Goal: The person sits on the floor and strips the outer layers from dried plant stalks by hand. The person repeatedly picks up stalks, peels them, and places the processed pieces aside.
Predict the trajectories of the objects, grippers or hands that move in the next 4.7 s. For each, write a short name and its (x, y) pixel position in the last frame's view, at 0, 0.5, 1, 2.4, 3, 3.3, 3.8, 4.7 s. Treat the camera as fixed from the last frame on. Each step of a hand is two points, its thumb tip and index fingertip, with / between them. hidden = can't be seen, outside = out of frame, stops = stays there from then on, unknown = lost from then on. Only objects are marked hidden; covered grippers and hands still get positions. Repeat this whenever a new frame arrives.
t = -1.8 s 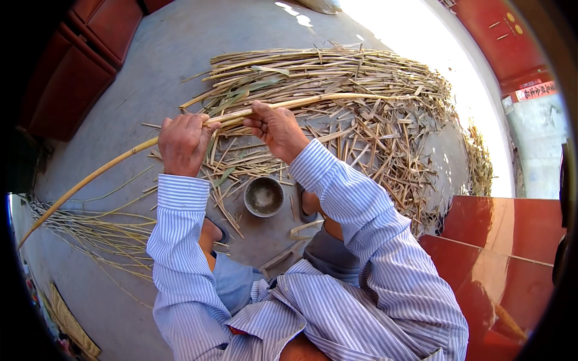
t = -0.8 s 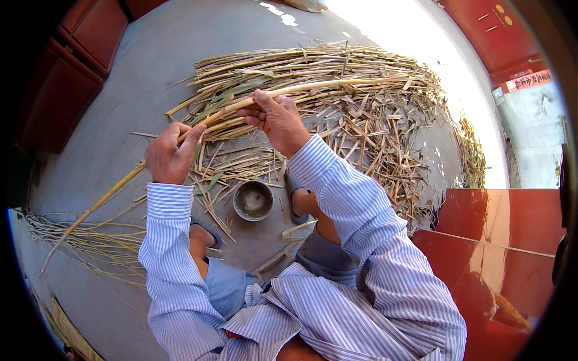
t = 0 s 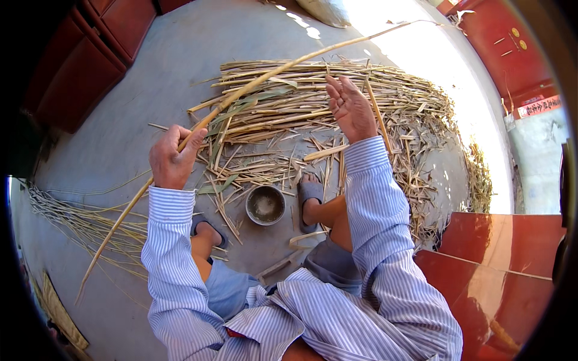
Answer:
long thin dried stalk: (226, 102) (226, 142) (229, 125) (231, 130) (223, 128) (204, 136) (191, 134) (205, 137)
left hand: (204, 130)/(187, 141) (179, 169)/(165, 175) (218, 143)/(205, 144) (213, 152)/(195, 162) (217, 140)/(206, 142) (206, 143)/(196, 148) (200, 140)/(187, 142) (201, 148)/(194, 149)
right hand: (348, 81)/(340, 77) (344, 86)/(340, 90) (284, 85)/(276, 89) (348, 80)/(339, 76) (262, 100)/(256, 102) (288, 79)/(280, 78) (371, 78)/(358, 75) (236, 148)/(237, 146)

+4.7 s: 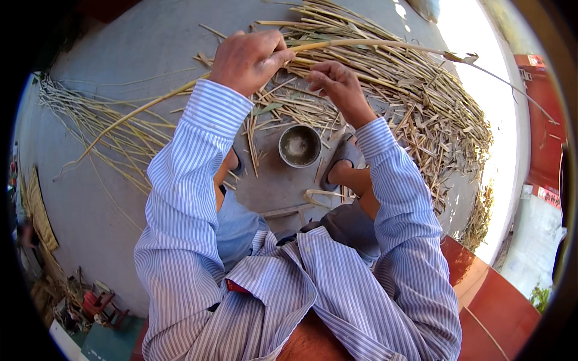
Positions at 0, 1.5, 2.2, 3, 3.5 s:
long thin dried stalk: (298, 49) (291, 57) (315, 54) (317, 50) (319, 47)
left hand: (288, 58)/(277, 55) (276, 65)/(267, 63) (300, 60)/(292, 56) (304, 57)/(293, 52) (306, 51)/(287, 53)
right hand: (312, 77)/(312, 76) (384, 42)/(374, 44) (421, 53)/(411, 53) (403, 49)/(395, 53) (397, 49)/(390, 45)

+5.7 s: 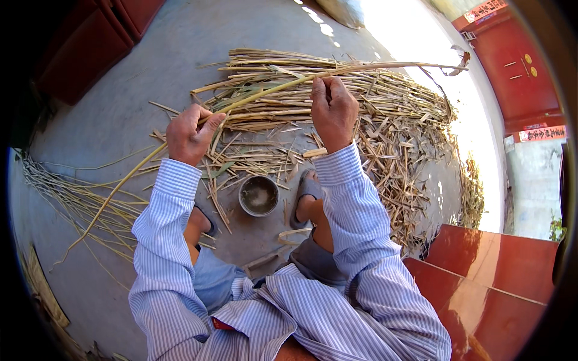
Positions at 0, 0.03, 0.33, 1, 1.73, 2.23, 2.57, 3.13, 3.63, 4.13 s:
long thin dried stalk: (235, 106) (236, 106) (246, 105) (246, 105) (255, 116) (238, 114) (232, 114) (221, 113) (231, 129) (232, 128)
left hand: (225, 116)/(208, 120) (226, 116)/(209, 119) (237, 115)/(220, 117) (238, 111)/(221, 115) (247, 120)/(231, 130) (229, 122)/(211, 129) (222, 121)/(203, 127) (214, 123)/(200, 122) (226, 137)/(215, 139) (225, 136)/(212, 140)
right hand: (316, 80)/(320, 85) (318, 81)/(322, 86) (325, 79)/(330, 84) (331, 80)/(321, 80) (319, 91)/(322, 100) (359, 77)/(348, 70) (359, 77)/(351, 72) (349, 85)/(341, 88) (369, 86)/(363, 88) (337, 87)/(327, 86)

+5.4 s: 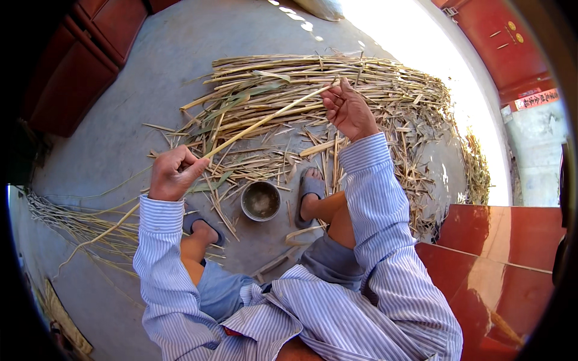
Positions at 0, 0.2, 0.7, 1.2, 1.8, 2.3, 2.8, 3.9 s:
long thin dried stalk: (212, 153) (209, 156) (160, 207) (146, 185) (113, 162) (113, 190) (145, 225) hidden
left hand: (205, 162)/(193, 167) (208, 163)/(194, 169) (231, 168)/(217, 166) (259, 150)/(258, 145) (208, 150)/(204, 151) (211, 189)/(210, 191) (196, 211)/(194, 210) (203, 172)/(198, 157)
right hand: (349, 80)/(334, 89) (338, 73)/(322, 79) (350, 77)/(348, 83) (356, 102)/(358, 106) (313, 147)/(309, 147) (230, 186)/(224, 188) (215, 187)/(218, 192) (283, 111)/(280, 116)

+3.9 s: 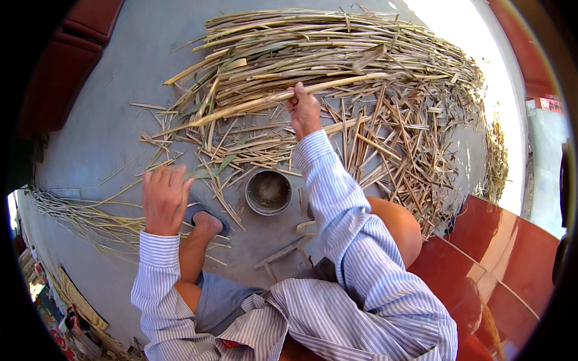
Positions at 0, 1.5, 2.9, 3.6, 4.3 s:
long thick dried stalk: (303, 90) (249, 143) (234, 144) (232, 149) (219, 146)
left hand: (192, 185)/(183, 168) (217, 179)/(197, 173) (216, 168)/(195, 168) (210, 169)/(187, 170) (183, 187)/(162, 182)
right hand: (297, 84)/(293, 90) (303, 107)/(295, 107) (277, 106)/(267, 112) (312, 125)/(304, 127) (273, 115)/(263, 118)

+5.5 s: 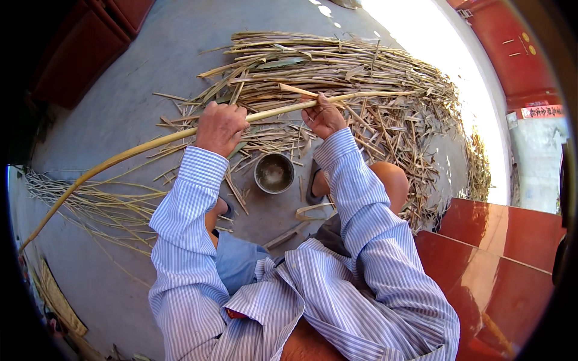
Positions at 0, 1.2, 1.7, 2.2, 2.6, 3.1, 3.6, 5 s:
long thick dried stalk: (257, 116) (259, 110) (270, 100) (255, 112) (269, 121) (276, 126) (269, 106) (182, 115)
orange-brown husk strip: (303, 92) (316, 82) (313, 84) (312, 93) (339, 104) (347, 119) (360, 117) hidden
left hand: (248, 126)/(239, 121) (252, 120)/(233, 118) (240, 109)/(218, 117) (242, 116)/(220, 124) (255, 122)/(231, 132) (260, 127)/(239, 136) (244, 114)/(225, 116) (261, 95)/(236, 94)
right hand: (324, 92)/(314, 95) (331, 87)/(326, 90) (329, 93)/(324, 93) (327, 104)/(321, 99) (343, 117)/(336, 107) (345, 120)/(341, 114) (369, 121)/(354, 122) (386, 59)/(378, 57)

